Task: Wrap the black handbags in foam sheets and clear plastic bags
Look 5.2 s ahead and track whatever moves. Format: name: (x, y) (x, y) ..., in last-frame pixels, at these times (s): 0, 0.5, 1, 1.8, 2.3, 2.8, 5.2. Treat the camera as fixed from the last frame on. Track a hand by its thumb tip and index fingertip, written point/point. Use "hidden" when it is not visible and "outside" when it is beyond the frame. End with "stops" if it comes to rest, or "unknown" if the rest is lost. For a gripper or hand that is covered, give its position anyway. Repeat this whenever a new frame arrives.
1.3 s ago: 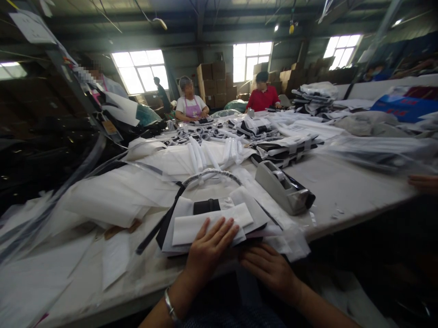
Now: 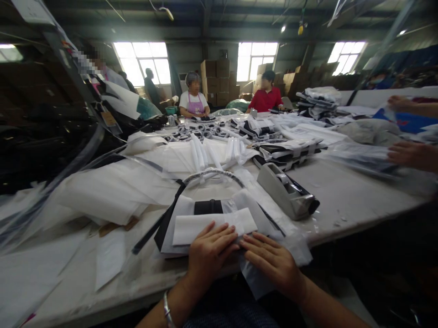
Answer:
translucent white foam strip: (253, 272) (250, 277) (240, 251) (242, 234) (236, 220) (232, 219) hidden
left hand: (237, 246)/(239, 235) (233, 244)/(239, 236) (231, 245)/(238, 237) (227, 237)/(233, 236) (227, 235)/(231, 235) (225, 229)/(224, 213) unknown
right hand: (255, 260)/(245, 257) (258, 281)/(246, 277) (243, 240)/(233, 239) (239, 231)/(235, 230) (244, 226)/(236, 226) (237, 219)/(239, 225) (329, 189)/(317, 194)

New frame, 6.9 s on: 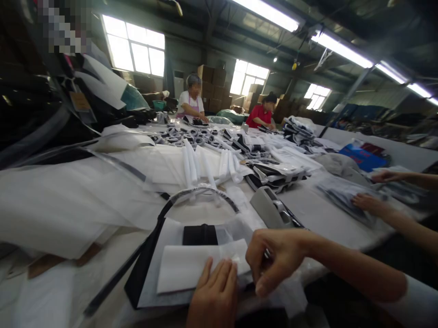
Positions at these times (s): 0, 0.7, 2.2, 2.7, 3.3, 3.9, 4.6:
translucent white foam strip: (231, 253) (228, 249) (224, 248) (222, 248) (222, 251) (225, 252) (224, 254)
piece of clear tape: (253, 278) (238, 247) (231, 261) (232, 264) (233, 264) (236, 259) (231, 257)
left hand: (236, 286)/(239, 266) (230, 279)/(236, 267) (230, 282)/(232, 270) stops
right hand: (266, 305)/(262, 296) (246, 233)/(253, 250) (241, 276)/(242, 265) (243, 280)/(243, 273) (234, 277)/(240, 254) (241, 263)/(240, 256) (233, 260)/(233, 249)

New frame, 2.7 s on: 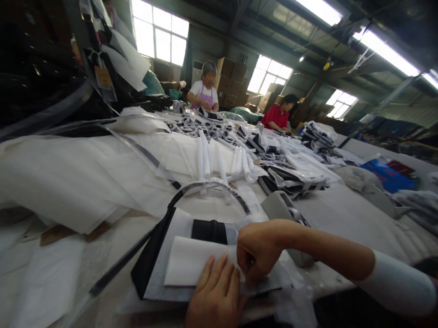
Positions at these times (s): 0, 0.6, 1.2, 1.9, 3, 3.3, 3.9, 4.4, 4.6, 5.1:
translucent white foam strip: (234, 250) (233, 253) (236, 254) (235, 256) (238, 259) (237, 256) (237, 252) (236, 251) (237, 251) (240, 263)
piece of clear tape: (242, 269) (243, 268) (247, 264) (241, 260) (239, 253) (235, 247) (238, 247) hidden hidden hidden
right hand: (254, 289)/(254, 281) (244, 283)/(250, 259) (253, 270)/(251, 262) (243, 264)/(243, 252) (243, 247)/(240, 242) (238, 239)/(235, 229) (241, 260)/(222, 218) (232, 243)/(224, 225) (230, 234)/(224, 225) (234, 238)/(224, 224)

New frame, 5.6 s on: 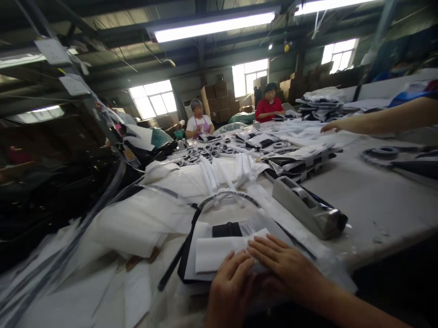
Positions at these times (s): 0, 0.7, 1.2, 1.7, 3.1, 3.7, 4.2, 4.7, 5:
black handbag with white foam padding: (228, 246) (230, 245) (227, 243) (219, 224) (224, 223) (234, 235) (246, 256) (244, 255) (243, 253)
translucent white foam strip: (252, 237) (253, 248) (248, 239) (230, 213) (236, 212) (254, 223) (281, 257) (277, 259) (277, 256)
translucent white foam strip: hidden hidden hidden hidden hidden (212, 197) (212, 197) (224, 217) (215, 198)
left hand: (249, 273)/(253, 261) (204, 284)/(216, 265) (206, 285)/(209, 257) (194, 262)/(191, 241) (198, 264)/(196, 241) (214, 276)/(218, 256) (224, 292)/(236, 277) (226, 292)/(238, 276) (220, 285)/(235, 270)
right hand: (264, 273)/(246, 250) (264, 307)/(249, 297) outside/(232, 308) (265, 252)/(254, 239) (226, 279)/(219, 244) (236, 298)/(232, 285) (238, 218)/(241, 222) (222, 213)/(223, 214) (215, 200)/(216, 202)

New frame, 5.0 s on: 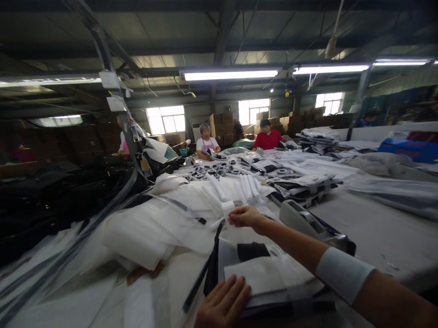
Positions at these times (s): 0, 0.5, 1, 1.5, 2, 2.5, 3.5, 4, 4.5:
black handbag with white foam padding: (257, 270) (261, 270) (262, 264) (263, 265) (266, 266) (267, 265) (268, 268) (263, 265) (261, 261)
translucent white foam strip: (292, 275) (293, 269) (294, 262) (291, 262) (291, 264) (290, 264) (292, 268) (287, 264) (286, 261)
translucent white foam strip: (229, 211) (234, 251) (252, 291) (259, 302) (265, 305) (270, 309) outside (254, 305) (249, 287)
left hand: (234, 303)/(249, 289) (238, 304)/(253, 288) (245, 305)/(250, 289) (236, 315)/(240, 288) (242, 310)/(253, 294) (243, 309)/(256, 293) (246, 307)/(258, 293) (246, 313)/(260, 302) (244, 310)/(259, 303)
right hand: (228, 215)/(228, 217) (236, 251)/(235, 258) (258, 292)/(245, 294) (266, 301)/(249, 300) outside outside outside outside unknown

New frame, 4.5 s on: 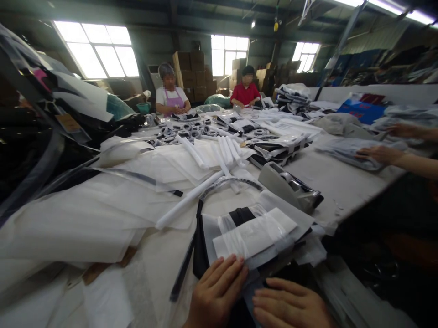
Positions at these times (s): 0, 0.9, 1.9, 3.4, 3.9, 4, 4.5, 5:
black handbag with white foam padding: (248, 231) (248, 230) (249, 230) hidden hidden hidden (247, 231) (241, 237)
translucent white foam strip: (274, 229) (272, 223) (271, 220) hidden hidden hidden (272, 227) hidden
translucent white foam strip: (249, 277) (241, 257) (232, 245) hidden hidden hidden (231, 237) (232, 244)
piece of clear tape: hidden hidden hidden hidden (321, 199) (320, 199) (332, 203) (244, 251)
left hand: (235, 284)/(248, 272) (237, 275)/(241, 273) (230, 265)/(229, 254) unknown

